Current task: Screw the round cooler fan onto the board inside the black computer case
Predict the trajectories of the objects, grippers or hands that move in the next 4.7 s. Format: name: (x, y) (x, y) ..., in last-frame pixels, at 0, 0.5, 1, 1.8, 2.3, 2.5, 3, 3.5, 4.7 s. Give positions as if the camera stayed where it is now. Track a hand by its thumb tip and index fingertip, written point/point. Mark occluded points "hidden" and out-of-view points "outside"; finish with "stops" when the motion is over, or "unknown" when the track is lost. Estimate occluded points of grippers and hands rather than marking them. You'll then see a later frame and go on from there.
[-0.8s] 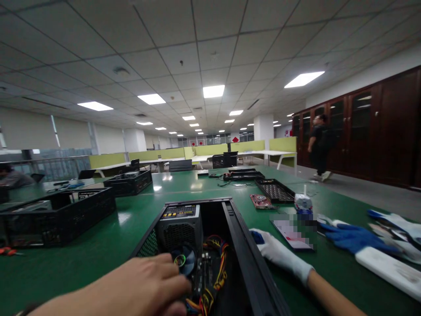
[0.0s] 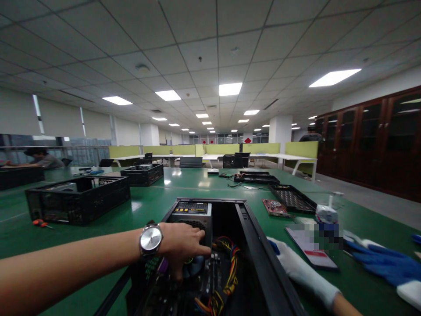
round cooler fan: (189, 262) (190, 263) (191, 261) (192, 260) (190, 260) (191, 261) (184, 243) (134, 247) (122, 259)
left hand: (182, 277)/(208, 255) (183, 278)/(212, 256) (183, 280)/(210, 259) (176, 285)/(208, 259) (176, 286)/(207, 259) (176, 285)/(208, 260) (174, 278)/(209, 236) (120, 274)/(129, 205) (111, 290)/(120, 220)
right hand: (258, 257)/(253, 247) (259, 251)/(250, 249) (258, 250)/(251, 247) (261, 261)/(253, 245) (260, 260)/(253, 245) (261, 261)/(254, 244) (271, 231)/(269, 224) (200, 277)/(190, 267) unknown

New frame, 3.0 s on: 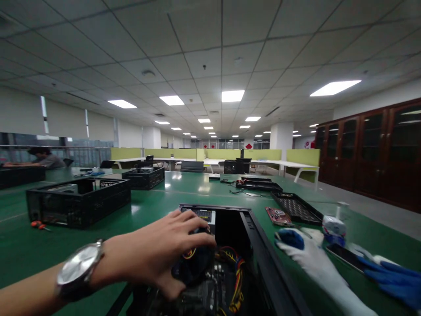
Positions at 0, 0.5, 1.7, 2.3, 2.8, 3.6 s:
round cooler fan: (189, 254) (141, 258) (128, 271) (183, 245) (192, 270) (192, 271)
small flat brownish piece: hidden hidden hidden (253, 193) (285, 247) hidden
left hand: (179, 292)/(216, 247) (125, 289)/(138, 213) (115, 307)/(127, 229) (175, 277)/(206, 228) (178, 293)/(215, 263) (183, 290)/(213, 269)
right hand: (278, 242)/(275, 234) (204, 291)/(194, 279) unknown

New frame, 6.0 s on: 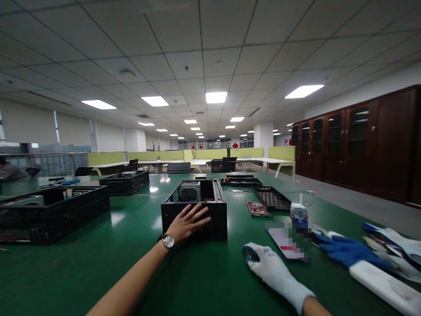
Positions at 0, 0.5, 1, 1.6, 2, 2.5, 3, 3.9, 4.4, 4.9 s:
black open computer case: (195, 209) (195, 199) (192, 200) (192, 200) (192, 200) (192, 200) (192, 200) (195, 206) (184, 240) (170, 272)
left hand: (198, 226)/(210, 217) (198, 221)/(208, 209) (184, 278)/(194, 260) (184, 278)/(197, 252) (184, 277)/(198, 257) (184, 278)/(198, 257) (186, 265)/(199, 249) (195, 203)/(190, 199) (190, 260)/(177, 248) outside
right hand: (251, 259)/(244, 247) (250, 261)/(242, 248) (248, 261)/(244, 246) (249, 263)/(244, 248) (249, 264)/(243, 249) (248, 265)/(240, 248) (256, 280)/(243, 255) unknown

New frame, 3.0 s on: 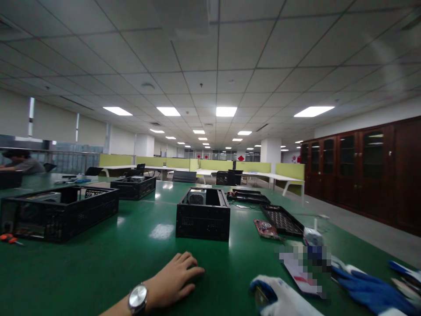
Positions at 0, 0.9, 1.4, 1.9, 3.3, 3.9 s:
black open computer case: (203, 213) (205, 220) (200, 256) (194, 289) (198, 281) (198, 281)
round cooler fan: (186, 247) (186, 247) (186, 247) (186, 247) (173, 287) (142, 274)
left hand: (194, 284)/(208, 268) (204, 216)/(200, 212) (205, 279)/(190, 265) outside (163, 311)/(193, 278) outside/(145, 225)

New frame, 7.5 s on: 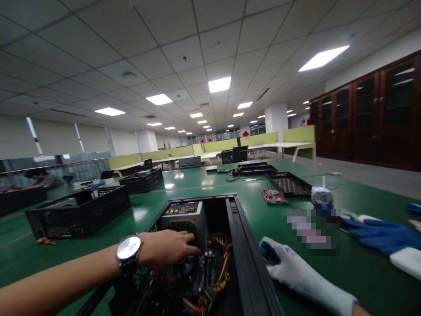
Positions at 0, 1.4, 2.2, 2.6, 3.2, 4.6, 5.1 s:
black open computer case: (197, 262) (197, 247) (205, 193) stops
round cooler fan: (182, 262) (189, 229) hidden hidden hidden hidden hidden
small flat brownish piece: hidden hidden (266, 256) (254, 248) (248, 245) stops
left hand: (174, 278)/(203, 252) (180, 302)/(208, 291) (208, 216)/(218, 207) (193, 255)/(195, 259) (198, 275)/(206, 263) (198, 277)/(210, 266) (200, 248)/(209, 240)
right hand: (261, 266)/(253, 244) (264, 266)/(257, 241) (264, 265)/(259, 239) (249, 252)/(249, 239) (247, 253)/(246, 238) (249, 254)/(247, 232) (249, 258)/(246, 236)

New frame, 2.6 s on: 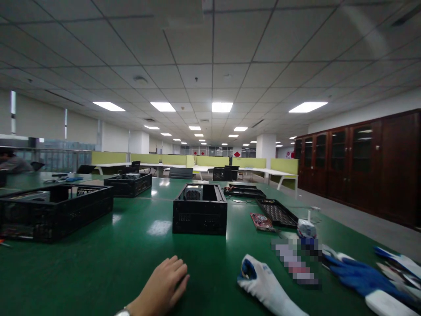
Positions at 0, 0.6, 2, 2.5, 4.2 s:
left hand: (184, 277)/(184, 281) (187, 301)/(196, 287) (186, 304)/(200, 291) (191, 269)/(200, 261) outside/(194, 292)
right hand: (241, 279)/(240, 265) (239, 280)/(237, 263) (239, 281)/(238, 257) (240, 286)/(237, 261) (249, 269)/(249, 262)

